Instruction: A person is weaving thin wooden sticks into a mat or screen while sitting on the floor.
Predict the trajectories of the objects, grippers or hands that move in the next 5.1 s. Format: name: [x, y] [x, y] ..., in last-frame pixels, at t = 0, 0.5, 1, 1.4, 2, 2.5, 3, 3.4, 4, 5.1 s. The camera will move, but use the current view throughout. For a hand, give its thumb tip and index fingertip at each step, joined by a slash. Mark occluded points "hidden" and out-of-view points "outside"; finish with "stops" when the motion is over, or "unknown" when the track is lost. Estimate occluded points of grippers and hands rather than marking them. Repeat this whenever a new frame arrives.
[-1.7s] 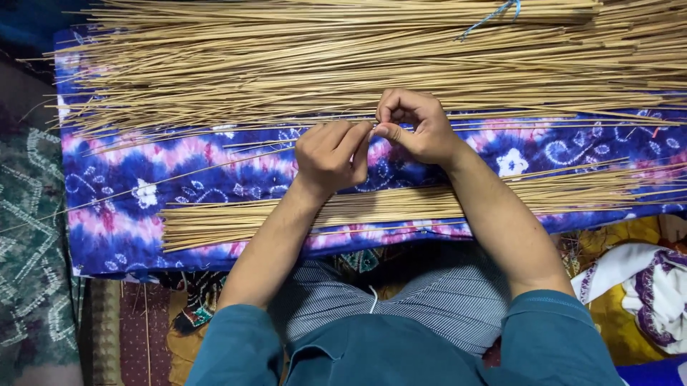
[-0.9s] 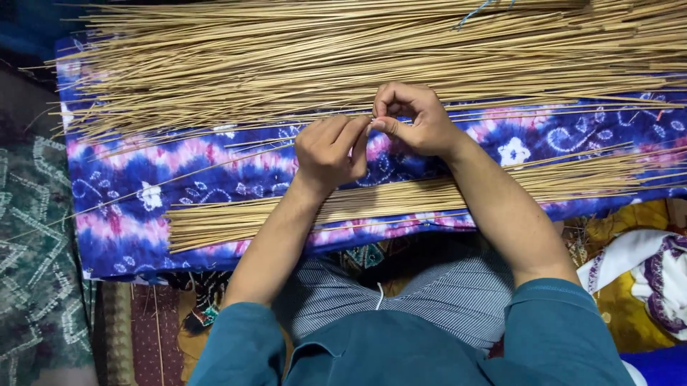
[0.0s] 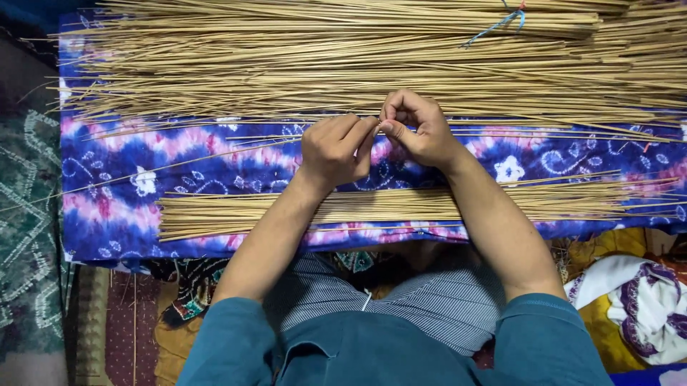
long thin wooden stick: [191, 161] [197, 158] [197, 159] [196, 157] [198, 161] [245, 152] [236, 163] [220, 165] [263, 155] [319, 140]
left hand: [371, 127]/[374, 123] [372, 126]/[376, 121] [371, 127]/[375, 122] [369, 127]/[372, 123] [369, 128]/[370, 123] [359, 111]/[357, 112] [362, 110]/[369, 104] [374, 115]/[369, 112] [365, 112]/[364, 113] [372, 122]/[371, 124]
right hand: [380, 121]/[388, 122] [380, 119]/[392, 128] [380, 119]/[391, 126] [378, 119]/[390, 122] [374, 118]/[384, 119] [453, 74]/[466, 71] [417, 85]/[422, 82] [388, 110]/[395, 102] [472, 69]/[459, 60] [394, 111]/[402, 92]

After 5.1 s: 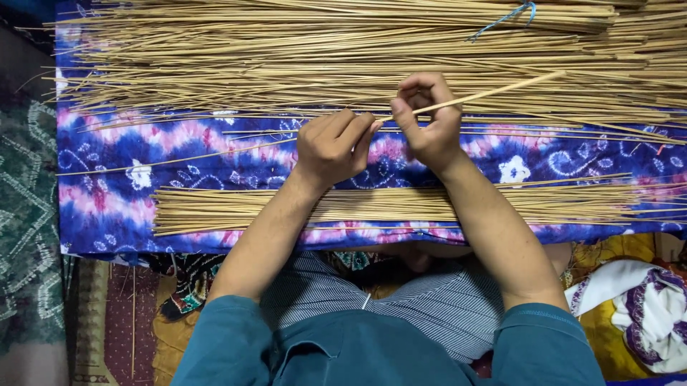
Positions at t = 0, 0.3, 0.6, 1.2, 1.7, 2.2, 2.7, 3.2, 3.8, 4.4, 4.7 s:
long thin wooden stick: [317, 135] [353, 124] [371, 132] [410, 126] [431, 121] [442, 117] [453, 111] [459, 108] [470, 112] [480, 118] [484, 111]
left hand: [372, 117]/[371, 119] [371, 114]/[365, 119] [377, 130]/[371, 131] [383, 131]/[370, 131] [379, 124]/[370, 132] [380, 123]/[372, 131] [379, 122]/[373, 129] [376, 121]/[371, 127] stops
right hand: [396, 106]/[403, 86] [443, 88]/[456, 71] [387, 114]/[397, 99] [395, 111]/[407, 95] [399, 114]/[424, 82] [405, 113]/[434, 78] [405, 104]/[443, 67] [420, 101]/[456, 66] [398, 114]/[424, 79] [393, 118]/[419, 82] [436, 97]/[466, 68]

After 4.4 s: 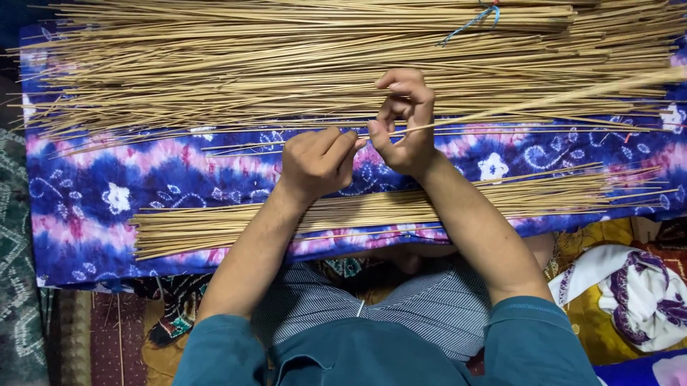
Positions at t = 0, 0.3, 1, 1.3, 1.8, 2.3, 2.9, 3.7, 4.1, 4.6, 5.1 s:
long thin wooden stick: [456, 120] [459, 114] [461, 102] [463, 115] [461, 110] [461, 115] [464, 112] [441, 85] [424, 86] [412, 87] [404, 88]
left hand: [353, 133]/[351, 140] [353, 129]/[347, 136] [355, 130]/[352, 135] [357, 131]/[352, 132] [357, 135]/[352, 140] [356, 136]/[354, 142] [348, 128]/[345, 135] [351, 124]/[336, 145] [346, 121]/[331, 142] [343, 119]/[330, 141] [339, 118]/[324, 138]
right hand: [372, 124]/[395, 88] [413, 102]/[439, 73] [393, 109]/[410, 72] [383, 114]/[403, 86] [380, 119]/[400, 82] [376, 122]/[396, 87] [419, 97]/[424, 81] [462, 64]/[441, 78] [392, 91]/[378, 111] [407, 78]/[392, 94] [422, 66]/[406, 82]

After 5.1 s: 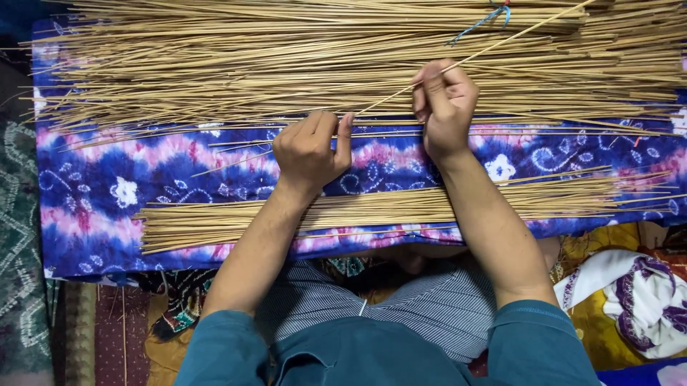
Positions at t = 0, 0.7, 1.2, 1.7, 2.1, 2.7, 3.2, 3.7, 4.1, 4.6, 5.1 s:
long thin wooden stick: [413, 86] [379, 107] [372, 110] [361, 119] [350, 120] [335, 130] [327, 131] [324, 130] [298, 142] [295, 141] [290, 142]
left hand: [348, 115]/[332, 135] [339, 111]/[332, 136] [339, 112]/[331, 138] [342, 117]/[330, 137] [337, 115]/[326, 137] [344, 119]/[332, 138] [340, 118]/[329, 137] [333, 112]/[327, 138] [340, 112]/[333, 136] [337, 109]/[330, 138] [332, 109]/[325, 139]
right hand: [432, 63]/[415, 80] [388, 94]/[385, 110] [427, 66]/[415, 88] [379, 99]/[383, 126] [408, 78]/[400, 108] [371, 112]/[375, 131] [426, 72]/[409, 109] [414, 79]/[404, 103] [382, 103]/[378, 128] [492, 68]/[443, 89] [488, 60]/[442, 80]

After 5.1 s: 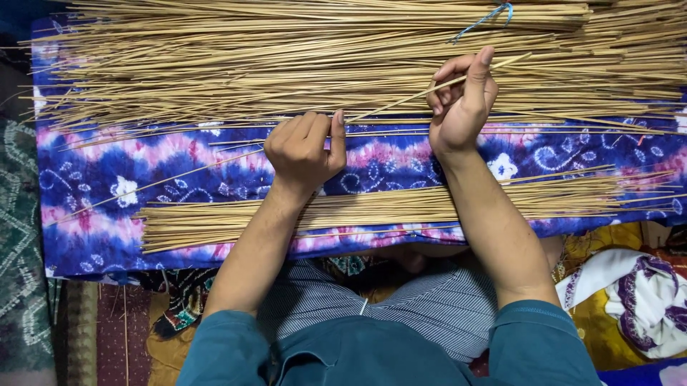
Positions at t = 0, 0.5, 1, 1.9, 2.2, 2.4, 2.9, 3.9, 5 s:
long thin wooden stick: [290, 142] [260, 152] [236, 161] [240, 157] [233, 163] [211, 169] [191, 170] [243, 158] [229, 165]
left hand: [332, 108]/[326, 138] [332, 108]/[325, 136] [341, 114]/[326, 139] [343, 110]/[331, 137] [339, 113]/[332, 140] [345, 119]/[331, 141] [350, 122]/[335, 143] [350, 114]/[345, 117] [348, 115]/[346, 116]
right hand: [490, 59]/[444, 79] [433, 66]/[400, 97] [383, 93]/[370, 125] [448, 81]/[424, 83] [422, 86]/[406, 88] [385, 101]/[374, 107] [362, 128]/[369, 139] [457, 67]/[446, 93] [412, 87]/[409, 111]

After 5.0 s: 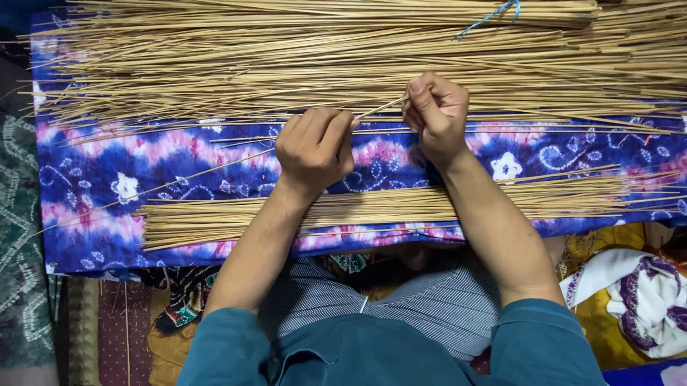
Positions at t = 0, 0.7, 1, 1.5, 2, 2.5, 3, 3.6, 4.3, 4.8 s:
long thin wooden stick: [231, 163] [229, 166] [243, 156] [248, 157] [247, 156] [249, 157] [252, 157] [268, 147] [301, 142] [306, 141]
left hand: [350, 114]/[349, 114] [344, 116]/[345, 114] [344, 109]/[341, 113] [338, 113]/[340, 115] [340, 112]/[340, 115] [353, 107]/[348, 105] [352, 107]/[345, 112] [348, 107]/[345, 109] [348, 124]/[353, 124] [345, 128]/[355, 127]
right hand: [415, 85]/[412, 109] [413, 80]/[411, 105] [444, 61]/[437, 85] [452, 58]/[442, 80] [451, 55]/[441, 77] [452, 55]/[442, 76] [431, 68]/[434, 85] [477, 52]/[468, 80] [377, 122]/[381, 116] [364, 128]/[368, 122]

